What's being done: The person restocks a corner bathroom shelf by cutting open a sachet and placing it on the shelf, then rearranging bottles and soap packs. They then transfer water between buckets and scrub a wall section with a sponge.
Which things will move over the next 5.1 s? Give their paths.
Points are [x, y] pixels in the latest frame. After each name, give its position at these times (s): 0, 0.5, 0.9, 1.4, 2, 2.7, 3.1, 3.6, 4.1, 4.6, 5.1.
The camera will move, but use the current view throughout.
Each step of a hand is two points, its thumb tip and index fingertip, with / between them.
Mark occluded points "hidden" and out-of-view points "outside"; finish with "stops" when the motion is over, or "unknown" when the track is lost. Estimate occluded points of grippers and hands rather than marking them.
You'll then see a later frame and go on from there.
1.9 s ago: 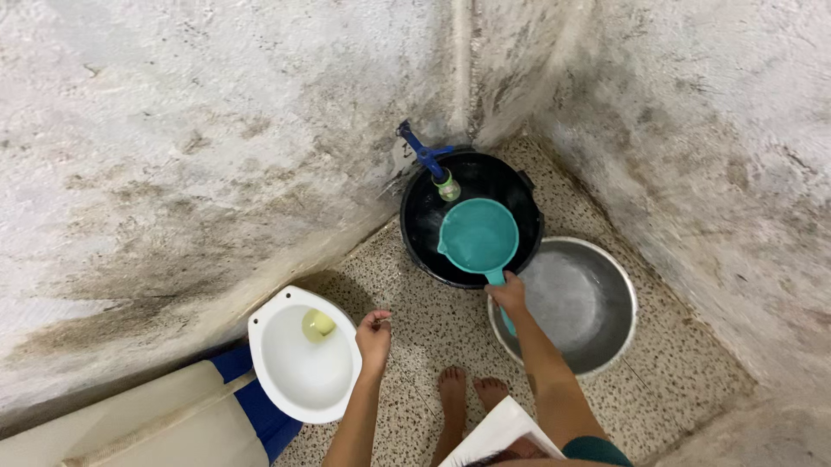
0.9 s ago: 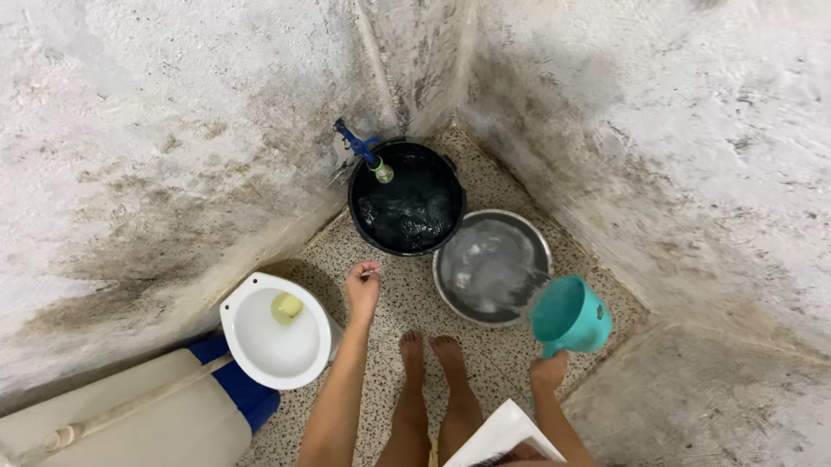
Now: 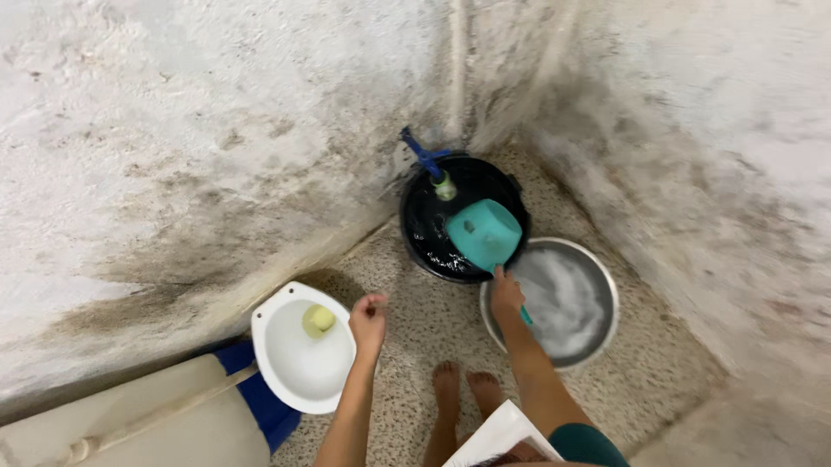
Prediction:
teal plastic water dipper: [484, 236] [486, 227] [581, 302] [691, 386] [536, 301] [452, 364] [452, 364] hidden hidden hidden hidden
small thin white stick: [394, 305] [353, 315] [345, 328] [333, 349] [314, 381] outside outside hidden hidden hidden hidden
left hand: [381, 307]/[385, 299] [354, 320]/[358, 311] [395, 295]/[398, 289] [398, 308]/[403, 299] [320, 387]/[322, 375] outside outside outside outside outside outside
right hand: [502, 285]/[501, 266] [489, 277]/[493, 271] [559, 349]/[570, 349] [644, 426]/[667, 405] [536, 330]/[547, 336] [362, 414]/[357, 384] outside outside outside outside outside

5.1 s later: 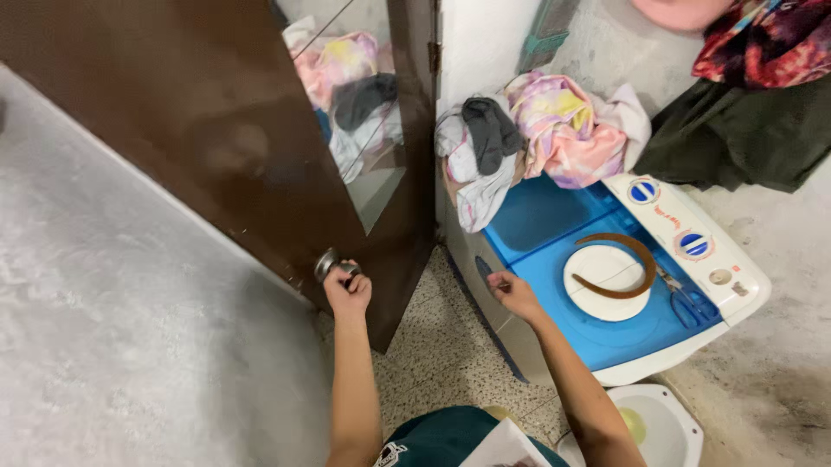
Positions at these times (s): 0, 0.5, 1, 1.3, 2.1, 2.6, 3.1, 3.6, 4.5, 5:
brown door with mirror: [266, 149] [462, 168] stops
white and blue washing machine: [610, 279] [610, 279] [577, 259] [562, 242] [560, 270] [536, 284] [521, 303] [536, 329] [565, 356] [546, 361]
left hand: [346, 273]/[342, 266] [398, 249]/[386, 237] [433, 142]/[430, 150] [419, 115]/[427, 126] [415, 123]/[421, 132] [379, 172]/[383, 180] [352, 209]/[352, 213] [473, 233]/[470, 223] [621, 245]/[594, 224] [601, 255]/[581, 235]
right hand: [492, 287]/[489, 277] [628, 314]/[647, 308] [644, 333]/[658, 363] [634, 336]/[636, 359] [635, 359]/[641, 387] [622, 359]/[634, 379] [613, 361]/[628, 379] [635, 363]/[709, 356] [686, 334]/[726, 317] [665, 349]/[702, 335]

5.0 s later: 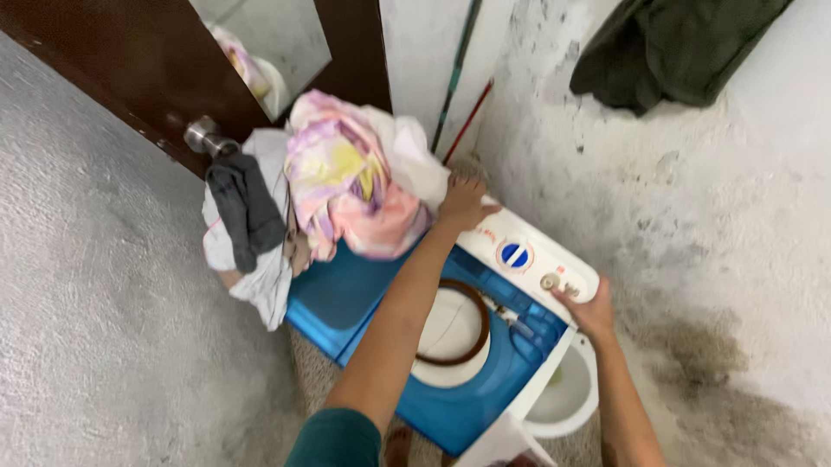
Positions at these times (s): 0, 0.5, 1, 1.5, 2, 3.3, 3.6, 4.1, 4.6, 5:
white and blue washing machine: [435, 318] [387, 339] [348, 361] [314, 369] [313, 386] [271, 399] stops
left hand: [498, 211]/[481, 192] [457, 232]/[444, 213] [435, 266]/[423, 245] [409, 284]/[401, 262] [413, 296]/[399, 281] [476, 329]/[475, 316] [478, 334]/[478, 325] [429, 294]/[428, 288] [420, 244]/[418, 242] [395, 198]/[392, 185]
right hand: [553, 296]/[586, 280] [507, 315]/[541, 300] [473, 370]/[496, 354] [434, 397]/[458, 377] [435, 410]/[453, 396] [526, 442]/[528, 436] [549, 414]/[550, 405] [526, 327]/[525, 319] [488, 225]/[487, 220] [439, 185]/[436, 180]

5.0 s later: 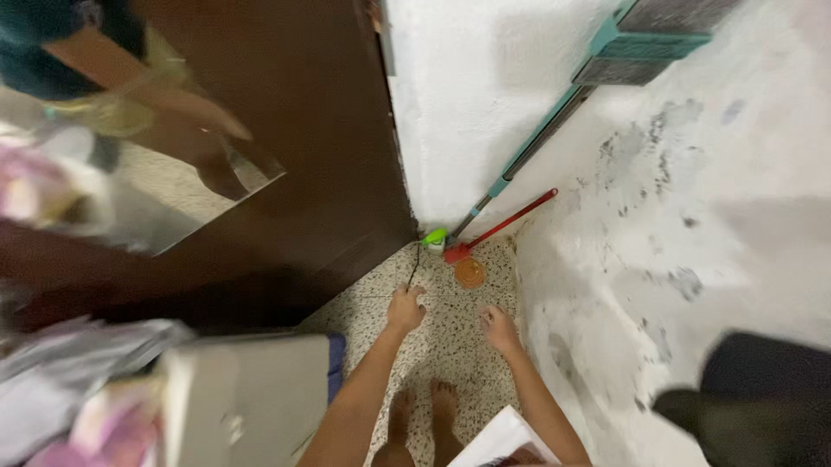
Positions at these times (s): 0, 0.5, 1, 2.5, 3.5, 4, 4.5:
spray bottle with green trigger: [435, 241] [435, 241] [452, 244] [457, 302] [513, 449] outside outside
small thin white stick: hidden hidden hidden [359, 333] [357, 400] hidden hidden
left hand: [421, 310]/[423, 291] [433, 229]/[446, 219] [439, 246]/[444, 244] [369, 333]/[369, 323] [365, 404]/[366, 394] [401, 434]/[404, 428] outside/[440, 466]
right hand: [480, 318]/[479, 308] [488, 257]/[491, 248] [487, 282]/[493, 269] [446, 275]/[459, 258] [517, 409]/[535, 398] outside outside

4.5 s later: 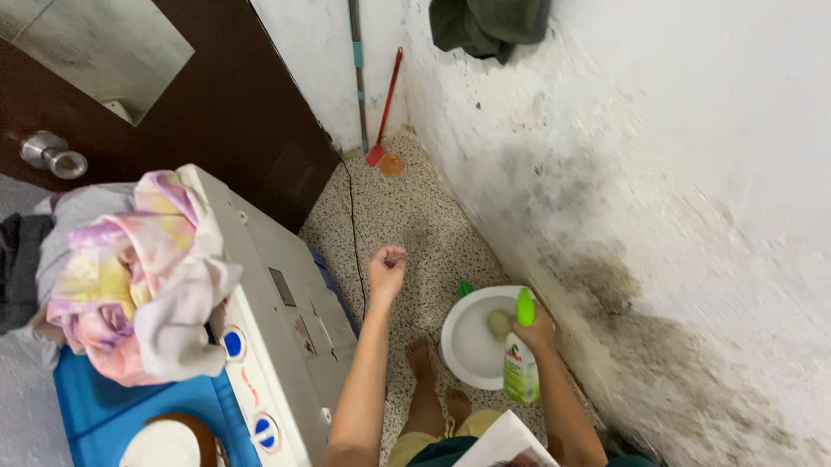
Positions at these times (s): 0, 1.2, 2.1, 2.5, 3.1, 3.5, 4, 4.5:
spray bottle with green trigger: [522, 353] [552, 423] outside outside outside outside outside outside
small thin white stick: hidden [460, 286] [510, 322] [548, 356] [643, 432] outside outside outside
left hand: [399, 262]/[401, 254] [463, 292]/[467, 285] [514, 329]/[521, 322] [549, 362]/[558, 356] [642, 437]/[653, 436] outside outside outside
right hand: [507, 315]/[518, 302] [547, 384]/[563, 374] [575, 440]/[588, 439] outside outside outside outside outside

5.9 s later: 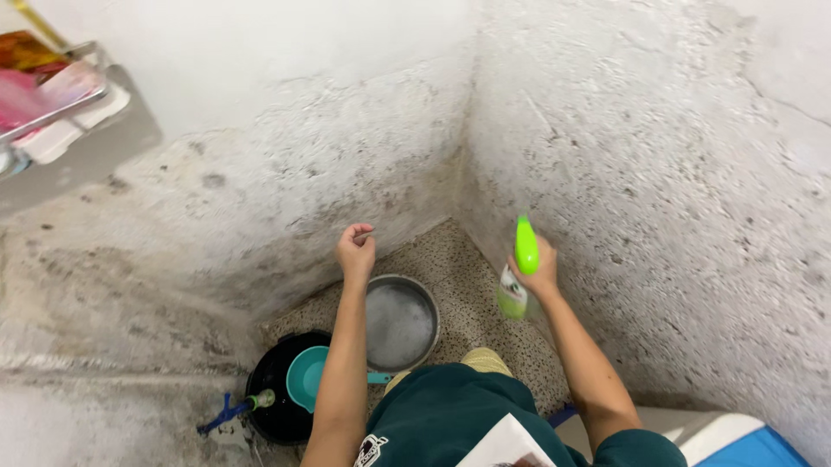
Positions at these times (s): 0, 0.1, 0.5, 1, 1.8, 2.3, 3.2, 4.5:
spray bottle with green trigger: [518, 275] [529, 306] [553, 335] [544, 399] [558, 420] [537, 349] [418, 282] [381, 437]
small thin white stick: [365, 235] [367, 232] [378, 220] [379, 229] [400, 228] [390, 231] [285, 396] outside
left hand: [369, 237]/[369, 229] [372, 235]/[373, 226] [385, 226]/[385, 217] [384, 233]/[385, 224] [404, 231]/[406, 224] [394, 234]/[397, 226] [291, 390]/[284, 386] outside
right hand: [510, 256]/[519, 242] [514, 279]/[525, 262] [551, 312]/[564, 310] [540, 358]/[554, 357] [568, 376]/[591, 381] [527, 333]/[539, 319] [404, 291]/[398, 256] [385, 431]/[370, 436]

